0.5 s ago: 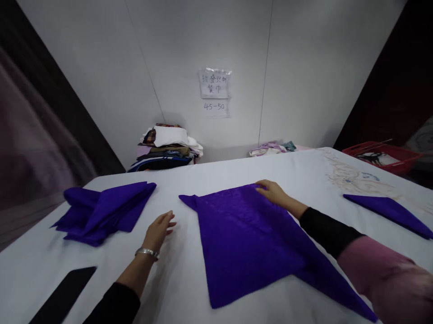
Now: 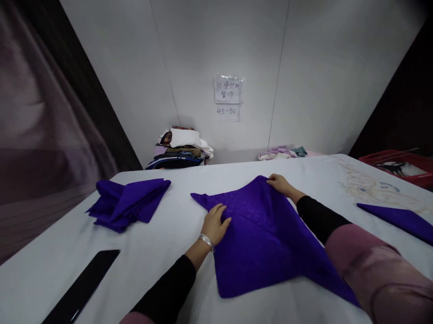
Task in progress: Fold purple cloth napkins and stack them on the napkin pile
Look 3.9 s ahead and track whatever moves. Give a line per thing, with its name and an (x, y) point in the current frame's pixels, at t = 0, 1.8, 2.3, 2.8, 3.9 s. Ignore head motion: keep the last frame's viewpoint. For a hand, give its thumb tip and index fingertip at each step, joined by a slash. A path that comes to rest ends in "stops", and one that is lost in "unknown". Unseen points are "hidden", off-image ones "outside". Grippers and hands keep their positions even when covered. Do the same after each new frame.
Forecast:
purple cloth napkin: (260, 238) (285, 281) (264, 249) (250, 243) (248, 231)
left hand: (228, 216)/(226, 206) (200, 312)/(217, 303) (196, 299)/(195, 308) (197, 300)/(194, 282) (185, 261)/(183, 252)
right hand: (267, 182)/(267, 183) outside/(355, 308) (277, 208)/(277, 207) (249, 196)/(250, 198) (249, 188)/(250, 189)

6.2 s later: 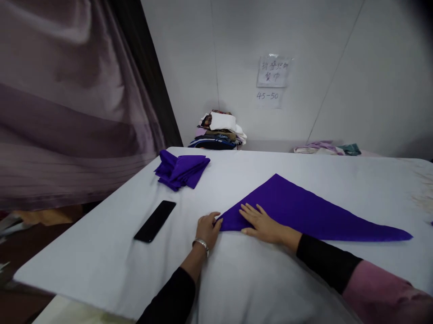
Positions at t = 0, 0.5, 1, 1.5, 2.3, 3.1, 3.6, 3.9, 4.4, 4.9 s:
left hand: (221, 219)/(221, 215) (217, 232)/(215, 223) (210, 226)/(211, 229) (210, 227)/(209, 231) (210, 228)/(209, 232) (210, 227)/(209, 231) (209, 226)/(209, 231) (207, 224)/(207, 230) (235, 230)/(233, 214) (241, 234)/(232, 212)
right hand: (244, 229)/(239, 209) (242, 239)/(236, 217) (242, 239)/(235, 219) (242, 225)/(236, 212) (234, 211)/(233, 216) (234, 209)/(232, 212) (230, 209)/(231, 209) (228, 220)/(227, 206) (231, 240)/(229, 214) (384, 239)/(379, 226)

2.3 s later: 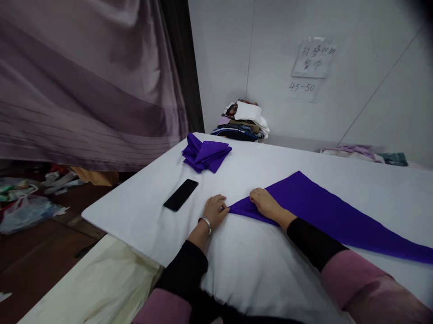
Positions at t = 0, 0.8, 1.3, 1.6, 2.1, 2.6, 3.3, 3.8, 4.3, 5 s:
purple cloth napkin: (308, 211) (305, 211) (305, 209) (304, 206) (301, 203) (301, 203) (306, 206) (309, 211) (308, 210) (312, 216)
left hand: (228, 209)/(227, 212) (227, 208)/(227, 211) (227, 207)/(226, 212) (226, 205)/(225, 210) (251, 215)/(250, 201) (256, 220)/(249, 199) (258, 220)/(251, 201) (259, 222)/(251, 203) (261, 224)/(253, 205) (239, 207)/(235, 198)
right hand: (252, 198)/(250, 202) (252, 196)/(249, 199) (248, 196)/(248, 196) (246, 205)/(246, 192) (248, 222)/(248, 200) (422, 258)/(417, 244) (421, 265)/(418, 252) (325, 245)/(321, 223) (406, 259)/(395, 248) (291, 238)/(288, 220)

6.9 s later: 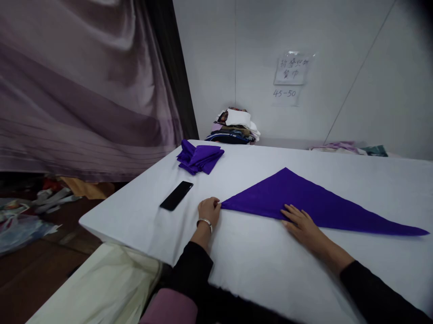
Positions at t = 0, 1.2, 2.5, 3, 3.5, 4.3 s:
purple cloth napkin: (292, 199) (287, 199) (285, 193) (281, 193) (284, 191) (279, 196)
left hand: (218, 204)/(220, 203) (219, 205)/(221, 203) (241, 211)/(240, 201) (243, 212)/(238, 199) (239, 209)/(237, 197) (213, 201)/(219, 194)
right hand: (282, 221)/(279, 209) (241, 193)/(239, 196) (238, 192)/(238, 188) (305, 211)/(303, 199) (353, 228)/(349, 212) (353, 247)/(340, 231)

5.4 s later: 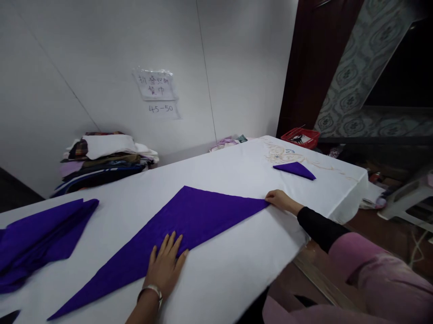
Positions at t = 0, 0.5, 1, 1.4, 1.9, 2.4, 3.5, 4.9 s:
purple cloth napkin: (186, 223) (186, 225) (186, 230) (185, 232) (187, 232) (186, 231) (194, 225) (194, 222)
left hand: (185, 251)/(181, 236) (186, 254)/(183, 238) (186, 257)/(183, 239) (187, 259)/(184, 240) (186, 261)/(183, 240) (188, 258)/(182, 240) (182, 257)/(174, 241) (55, 320)/(61, 318)
right hand: (267, 200)/(266, 202) (257, 203)/(253, 199) (187, 198)/(186, 191) (187, 190)/(187, 191) (186, 189)/(186, 187) (165, 226)/(164, 212) (194, 258)/(185, 241) (193, 259)/(182, 243)

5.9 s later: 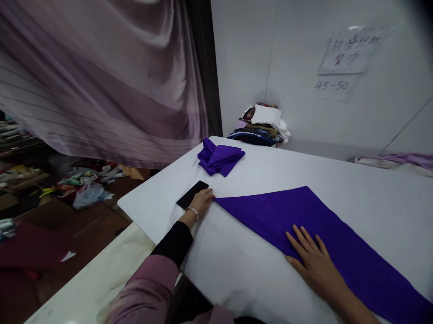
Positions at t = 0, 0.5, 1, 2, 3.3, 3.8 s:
purple cloth napkin: (311, 229) (311, 230) (310, 230) (297, 220) (296, 213) (295, 213)
left hand: (212, 198)/(216, 198) (214, 199)/(216, 199) (222, 195)/(223, 195) (291, 238)/(291, 218) (290, 234)/(288, 212) (290, 234)/(288, 212)

